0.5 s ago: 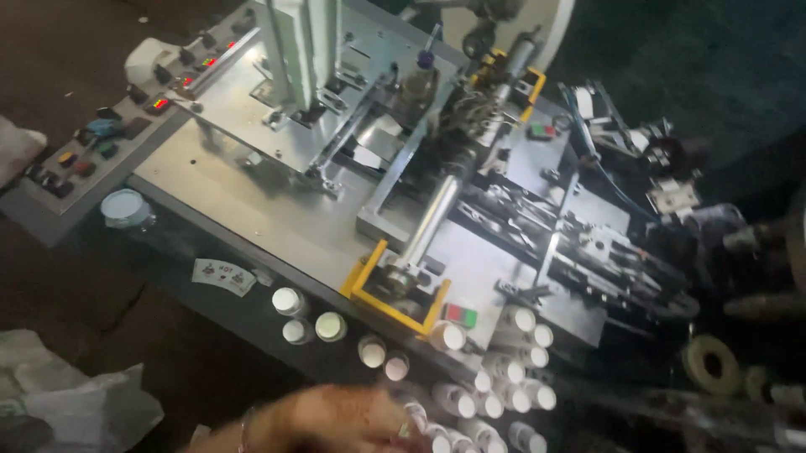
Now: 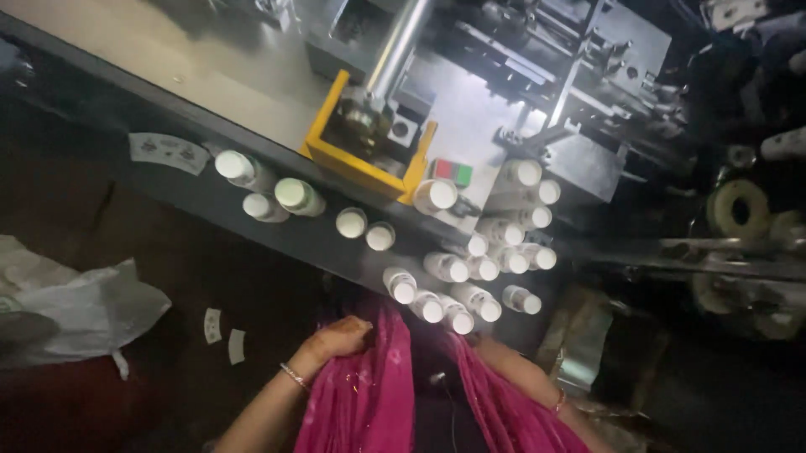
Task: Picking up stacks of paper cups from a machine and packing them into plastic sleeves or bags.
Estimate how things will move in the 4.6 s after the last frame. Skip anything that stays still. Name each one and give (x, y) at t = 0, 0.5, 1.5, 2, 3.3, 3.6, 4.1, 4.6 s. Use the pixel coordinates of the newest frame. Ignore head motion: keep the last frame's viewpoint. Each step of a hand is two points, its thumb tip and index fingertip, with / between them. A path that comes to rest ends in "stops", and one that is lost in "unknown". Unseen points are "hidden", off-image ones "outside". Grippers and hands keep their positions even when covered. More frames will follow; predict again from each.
stack of white paper cups: (476, 301) (476, 301) (476, 301) (476, 301) (503, 344) (486, 370) (485, 393) (485, 393)
stack of white paper cups: hidden (490, 224) (490, 224) (490, 224) (490, 224) (490, 224) (496, 271) (512, 372)
clear plastic sleeve: hidden hidden hidden outside (460, 421) (437, 403) (465, 374) (424, 393)
left hand: (366, 339)/(362, 337) (398, 358)/(394, 353) (400, 422)/(402, 412) (521, 409)/(519, 394) (464, 382)/(460, 373) (443, 363)/(438, 356) (456, 352)/(449, 347) (440, 359)/(436, 352)

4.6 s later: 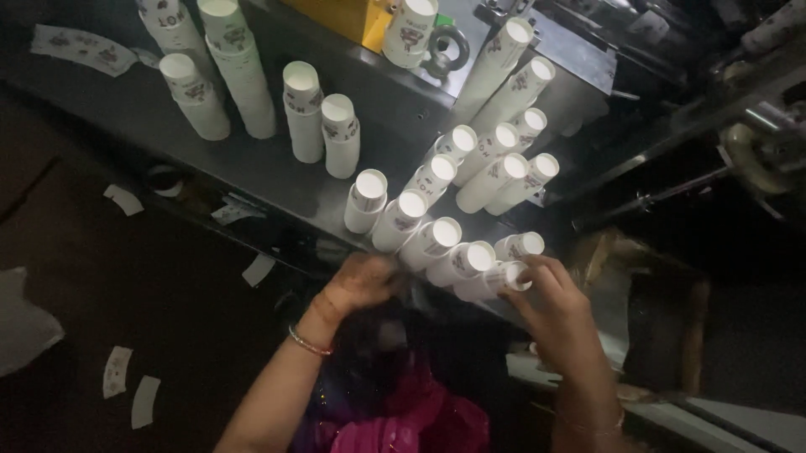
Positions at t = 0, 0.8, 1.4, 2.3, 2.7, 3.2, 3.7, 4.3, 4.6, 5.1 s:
stack of white paper cups: (492, 281) (488, 285) (488, 285) (466, 450) hidden hidden hidden hidden hidden hidden
stack of white paper cups: (492, 182) (492, 182) (492, 182) (492, 182) (492, 182) (485, 174) (485, 271) stops
clear plastic sleeve: (384, 333) (455, 402) (509, 333) (473, 428) hidden hidden hidden hidden hidden hidden
clear plastic sleeve: hidden hidden hidden hidden hidden (411, 403) (428, 384) (465, 360) (476, 366) (525, 389)
left hand: (403, 284)/(398, 280) (456, 365)/(465, 363) (476, 302)/(484, 294) (498, 423)/(499, 381) (491, 385)/(488, 371) (452, 354)/(455, 349) (451, 352)/(456, 340) (427, 320)/(442, 308) (423, 317)/(431, 310) (470, 355)/(478, 344)
right hand: (505, 296)/(522, 279) (496, 364)/(488, 372) (533, 281)/(533, 288) (530, 362)/(537, 360) (614, 443)/(618, 430) (507, 169)/(521, 150) (504, 286)/(517, 274) (483, 356)/(489, 346) (493, 379)/(491, 359) (491, 365)/(486, 376)

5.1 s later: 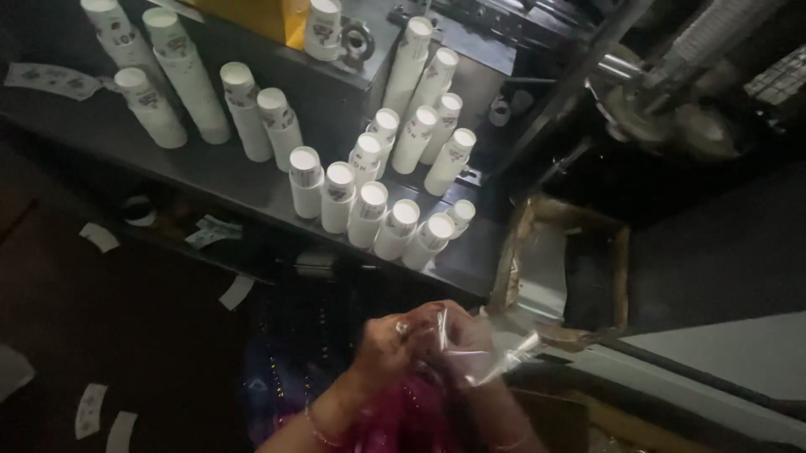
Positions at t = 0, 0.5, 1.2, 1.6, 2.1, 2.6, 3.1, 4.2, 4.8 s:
stack of white paper cups: (428, 242) (428, 242) (434, 276) (439, 375) (523, 376) hidden hidden hidden hidden
stack of white paper cups: (414, 138) (414, 138) (414, 138) (414, 138) (414, 138) (414, 138) (442, 217) (425, 247) (425, 247)
clear plastic sleeve: (479, 346) (472, 381) (462, 275) (437, 362) (519, 374) hidden hidden hidden hidden
clear plastic sleeve: hidden hidden hidden hidden hidden (408, 347) (425, 325) (476, 334) (469, 350)
left hand: (424, 323)/(433, 315) (443, 351)/(440, 348) (400, 280)/(400, 272) (424, 287)/(428, 283) (463, 345)/(465, 331) (426, 315)/(430, 311) (416, 312)/(421, 309) (442, 295)/(445, 286) (453, 326)/(439, 324)
right hand: (444, 328)/(442, 340) (442, 324)/(446, 329) (441, 269)/(441, 255) (444, 313)/(441, 308) (542, 388)/(543, 374) (453, 169)/(460, 156) (446, 234)/(457, 223) (465, 295)/(454, 294) (447, 295)/(452, 299)

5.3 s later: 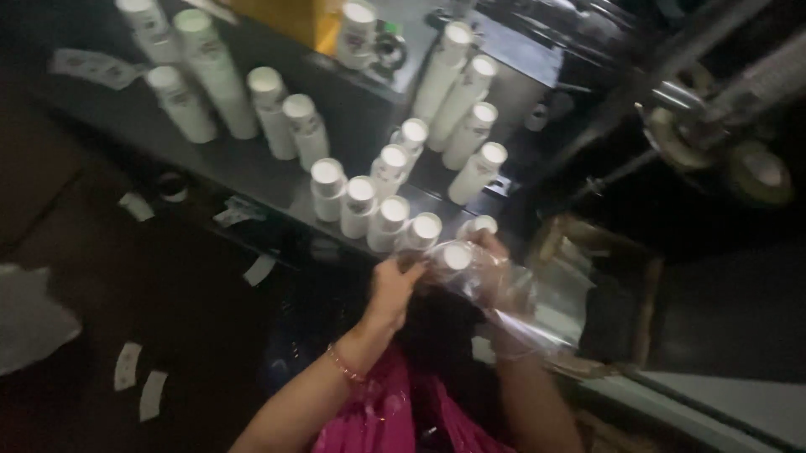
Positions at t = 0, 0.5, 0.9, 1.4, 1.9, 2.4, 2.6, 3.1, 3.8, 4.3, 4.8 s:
stack of white paper cups: (448, 262) (428, 353) (460, 380) hidden hidden hidden hidden hidden hidden hidden hidden
stack of white paper cups: (408, 140) (408, 140) (408, 140) (408, 140) (408, 140) (408, 140) (408, 140) (418, 159) (450, 249) stops
clear plastic sleeve: (504, 299) (418, 341) (444, 374) hidden hidden hidden hidden hidden hidden hidden hidden
clear plastic sleeve: hidden hidden hidden hidden (547, 289) (485, 330) (438, 309) (441, 357) (469, 350) (488, 368) (534, 234)
left hand: (428, 262)/(432, 257) (419, 272)/(419, 262) (469, 354)/(464, 331) (462, 318)/(464, 315) (473, 303)/(473, 293) (477, 354)/(501, 301) (424, 309)/(425, 295) (421, 325)/(417, 327) (443, 316)/(459, 296) (456, 340)/(450, 340) (424, 268)/(432, 262)
right hand: (491, 247)/(466, 236) (444, 283)/(443, 279) (482, 360)/(479, 339) (565, 322)/(575, 300) (564, 293)/(555, 292) (469, 337)/(465, 332) (461, 274)/(455, 273) (427, 163)/(432, 141) (458, 318)/(459, 301) (457, 311)/(465, 315) (475, 237)/(474, 233)

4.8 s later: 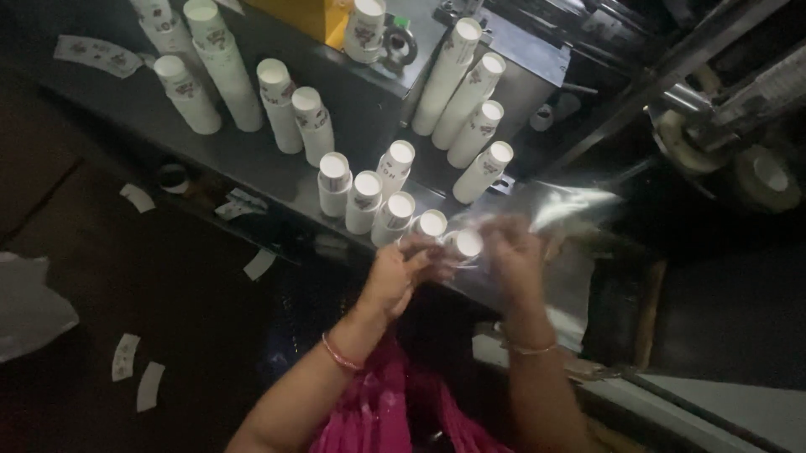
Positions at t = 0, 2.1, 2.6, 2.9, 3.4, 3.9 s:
thin clear plastic strip: hidden hidden (744, 348) (596, 276) (565, 227) hidden

